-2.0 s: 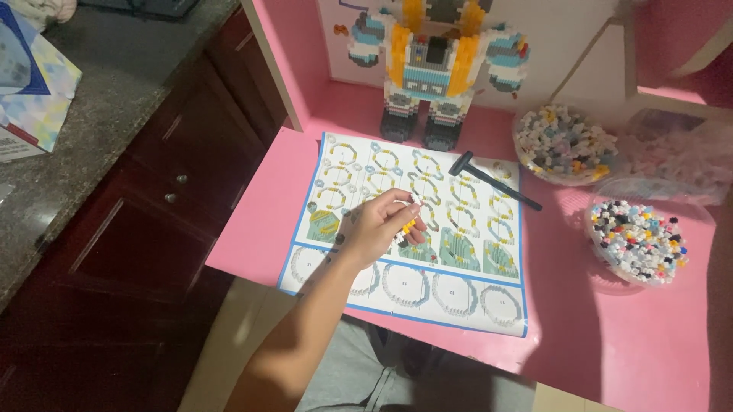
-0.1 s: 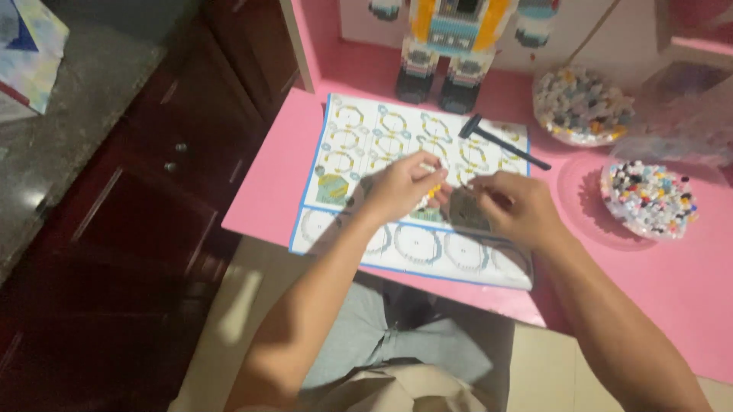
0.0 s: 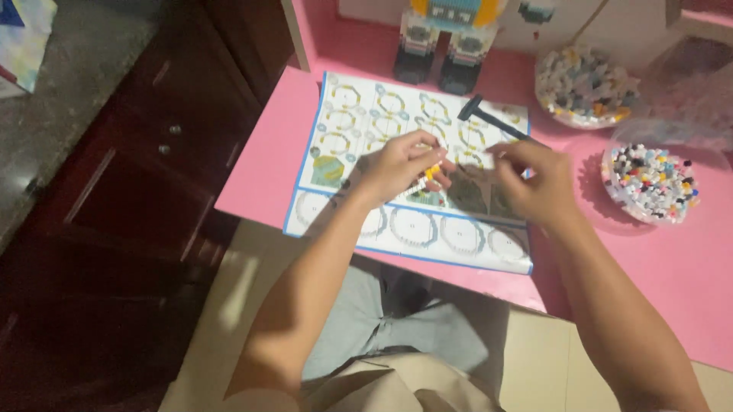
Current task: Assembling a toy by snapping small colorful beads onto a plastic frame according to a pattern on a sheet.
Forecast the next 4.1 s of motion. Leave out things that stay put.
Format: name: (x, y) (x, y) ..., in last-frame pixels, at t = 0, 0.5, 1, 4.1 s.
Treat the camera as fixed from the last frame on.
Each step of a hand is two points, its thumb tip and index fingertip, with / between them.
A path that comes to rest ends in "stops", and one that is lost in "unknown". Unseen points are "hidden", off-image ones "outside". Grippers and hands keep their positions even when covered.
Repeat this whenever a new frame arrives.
white and yellow bead strip: (431, 173) (434, 173) (437, 168) (439, 131)
left hand: (448, 158)/(448, 156) (446, 154)/(444, 151) (447, 146)/(441, 148) (453, 113)/(456, 105)
right hand: (499, 162)/(492, 159) (560, 145)/(545, 142) (698, 181)/(697, 175) (670, 206)/(668, 197)

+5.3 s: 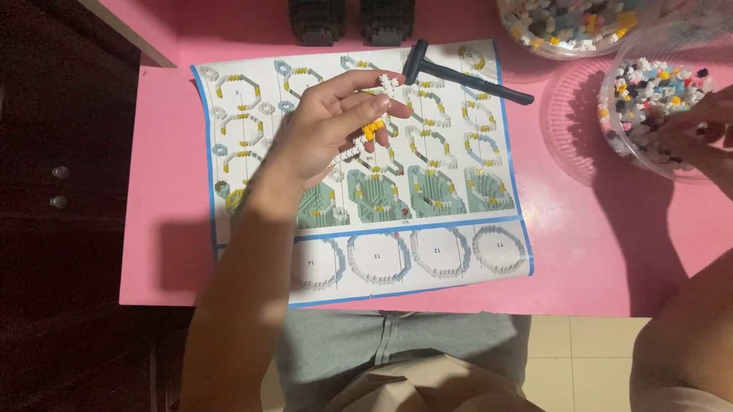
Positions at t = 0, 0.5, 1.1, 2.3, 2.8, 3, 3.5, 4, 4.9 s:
white and yellow bead strip: (372, 128) (372, 129) (400, 137) (380, 132) (415, 131) (413, 134) (419, 119) (418, 115) (385, 135)
small white bead: hidden hidden (489, 109) hidden hidden (359, 91) (360, 92) (368, 96) (370, 98)
left hand: (385, 105)/(398, 82) (383, 107)/(391, 80) (404, 112)/(408, 76) (356, 96)/(368, 97) (360, 92)/(368, 91) (360, 97)/(364, 82) (363, 99)/(367, 83) (362, 99)/(371, 84) (370, 108)/(367, 91)
right hand: (660, 133)/(655, 138) (641, 132)/(649, 135) (496, 119)/(501, 106) (372, 119)/(375, 84) (387, 98)/(381, 86) (380, 107)/(376, 85) (391, 96)/(386, 80) (394, 92)/(388, 75) (395, 98)/(392, 83)

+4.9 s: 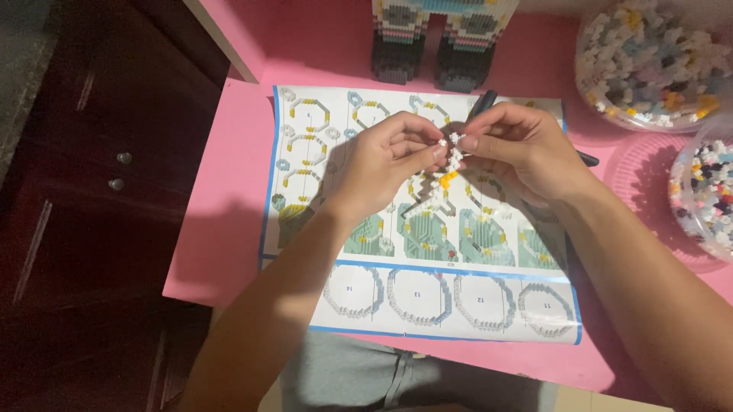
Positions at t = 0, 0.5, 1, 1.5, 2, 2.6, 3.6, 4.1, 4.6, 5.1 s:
white and yellow bead strip: (448, 179) (442, 181) (439, 183) (432, 178) (432, 177) (430, 179) (432, 185) stops
right hand: (464, 146)/(464, 132) (458, 153)/(452, 137) (459, 156)/(451, 138) (454, 154)/(448, 138) (452, 154)/(448, 136) (453, 156)/(448, 137) stops

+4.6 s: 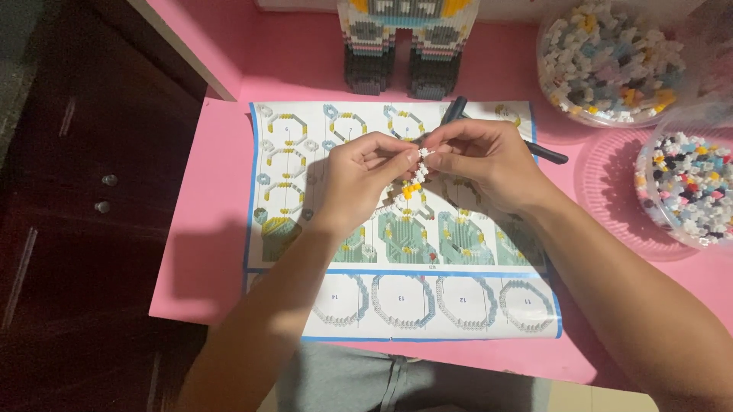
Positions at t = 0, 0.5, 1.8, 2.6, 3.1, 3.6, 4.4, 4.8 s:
white and yellow bead strip: (410, 189) (411, 190) (417, 194) (427, 181) (435, 178) stops
left hand: (415, 158)/(415, 148) (416, 158)/(416, 148) (411, 156)/(419, 159) (409, 150)/(415, 150) (403, 144)/(414, 148) (411, 149)/(416, 150) stops
right hand: (426, 166)/(422, 146) (427, 164)/(423, 144) (430, 163)/(430, 150) (432, 152)/(426, 145) (433, 155)/(427, 155) (434, 153)/(428, 157) (424, 163)/(420, 158) (430, 159)/(425, 159)

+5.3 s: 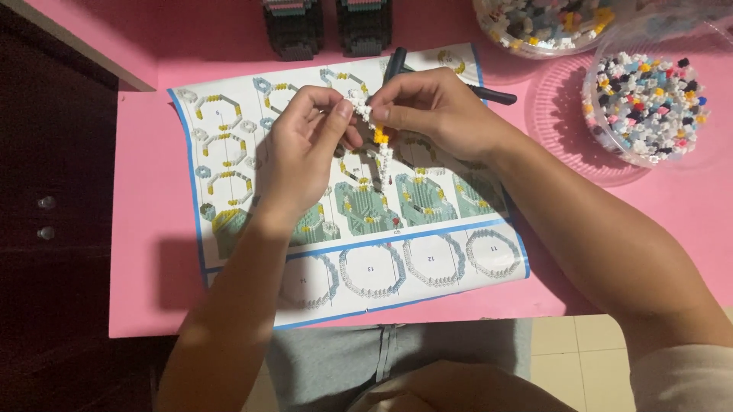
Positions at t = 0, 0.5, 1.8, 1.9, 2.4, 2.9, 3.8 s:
white and yellow bead strip: (380, 135) (380, 137) (417, 200) (434, 197) (447, 188) (442, 165) (453, 121)
left hand: (348, 109)/(350, 112) (352, 112)/(353, 110) (356, 110)/(365, 119) (373, 116)/(375, 119) (496, 3)/outside outside (387, 118)/(391, 104)
right hand: (373, 115)/(369, 119) (373, 116)/(369, 120) (402, 169)/(395, 172) (423, 169)/(417, 167) (433, 163)/(430, 164) (440, 138)/(446, 141) (436, 87)/(428, 91)

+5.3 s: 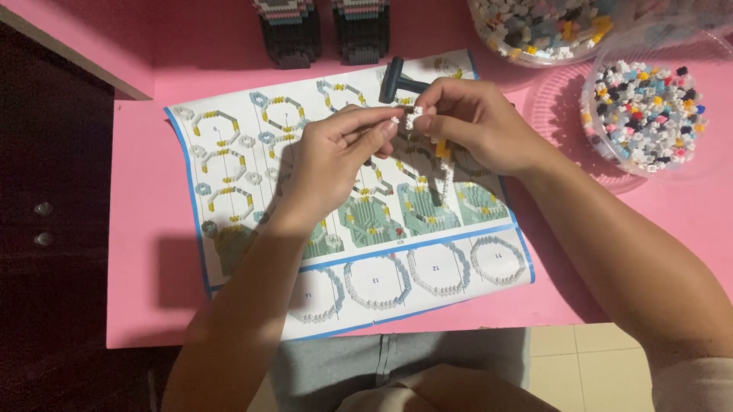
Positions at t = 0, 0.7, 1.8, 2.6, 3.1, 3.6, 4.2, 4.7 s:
white and yellow bead strip: (442, 149) (426, 159) (412, 161) (418, 165) (421, 167) stops
right hand: (417, 127)/(410, 126) (416, 128)/(409, 130) (419, 126)/(407, 131) (413, 131)/(401, 136) (406, 130)/(406, 141) (407, 128)/(409, 135) (410, 137)/(405, 140) (411, 137)/(402, 138)

